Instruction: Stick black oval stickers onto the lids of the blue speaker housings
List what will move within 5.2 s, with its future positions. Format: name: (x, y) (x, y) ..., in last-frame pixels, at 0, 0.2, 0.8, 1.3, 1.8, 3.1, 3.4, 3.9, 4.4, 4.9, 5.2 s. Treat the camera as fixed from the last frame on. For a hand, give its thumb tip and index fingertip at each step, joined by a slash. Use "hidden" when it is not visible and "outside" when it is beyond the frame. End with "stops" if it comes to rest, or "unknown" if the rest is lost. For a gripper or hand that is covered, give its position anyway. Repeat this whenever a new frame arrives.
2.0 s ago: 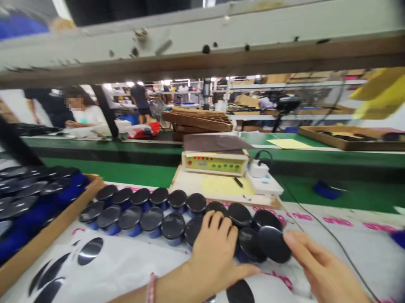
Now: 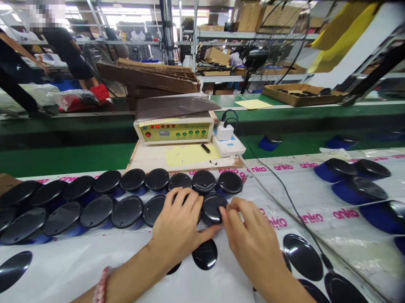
black oval sticker: (205, 253) (205, 253) (205, 253) (202, 269) (202, 268) (216, 193) (214, 194) (190, 217) stops
blue speaker housing with black lid: (335, 170) (335, 170) (309, 171) hidden hidden hidden hidden hidden hidden hidden hidden
left hand: (215, 222)/(203, 200) (219, 222)/(213, 195) (200, 234)/(216, 211) outside/(161, 269) outside/(160, 271) (194, 237)/(173, 207) (193, 231)/(177, 205) stops
right hand: (224, 214)/(224, 219) (236, 192)/(239, 189) (286, 163)/(293, 160) (213, 281)/outside (206, 293)/(192, 289) (226, 196)/(225, 186) (222, 190)/(226, 192) (197, 205)/(201, 213) stops

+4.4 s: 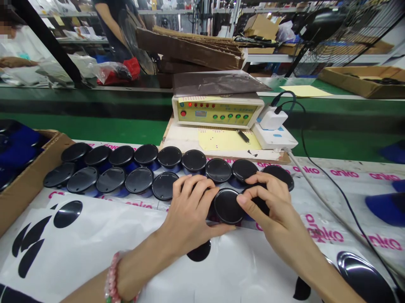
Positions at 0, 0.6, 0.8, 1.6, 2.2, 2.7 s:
black oval sticker: (199, 250) (199, 250) (199, 250) (192, 251) (221, 234) (219, 167)
left hand: (234, 218)/(221, 192) (234, 220)/(221, 192) (234, 219)/(220, 193) (171, 273)/(158, 260) (176, 269)/(164, 253) (205, 206)/(196, 176)
right hand: (241, 195)/(244, 206) (241, 195)/(244, 205) (241, 196)/(244, 204) (223, 257)/(196, 265) (231, 230)/(238, 238) (225, 155)/(230, 164)

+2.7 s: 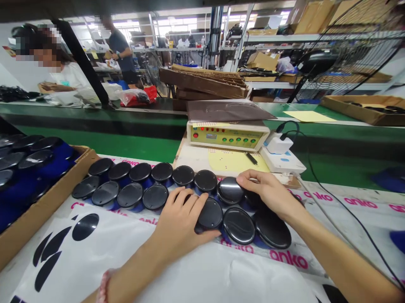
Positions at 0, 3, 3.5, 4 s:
white sticker backing sheet: (139, 252) outside outside (84, 288)
right hand: (236, 178)/(241, 186) outside/(190, 301) outside outside

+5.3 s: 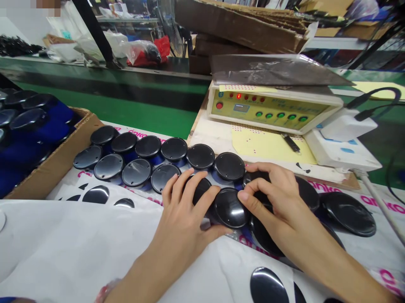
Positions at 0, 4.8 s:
left hand: (230, 219)/(219, 192) (211, 210)/(224, 192)
right hand: (244, 190)/(247, 201) (367, 225)/(366, 220)

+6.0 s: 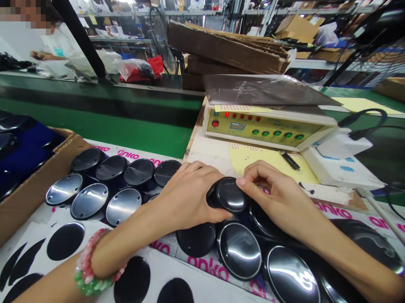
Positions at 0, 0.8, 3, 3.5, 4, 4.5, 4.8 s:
left hand: (230, 215)/(228, 184) (231, 214)/(226, 185) outside (199, 261)/(187, 209) (197, 254)/(187, 211) stops

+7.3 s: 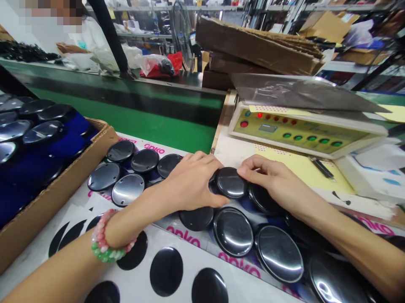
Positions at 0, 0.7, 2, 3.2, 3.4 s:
black oval sticker: (230, 183) (230, 183) (195, 171) stops
black oval sticker: (209, 288) (209, 288) hidden (203, 208) (202, 208)
left hand: (225, 200)/(224, 175) (225, 199)/(221, 176) (170, 296)/(157, 263) (198, 230)/(185, 196) (198, 230)/(185, 196)

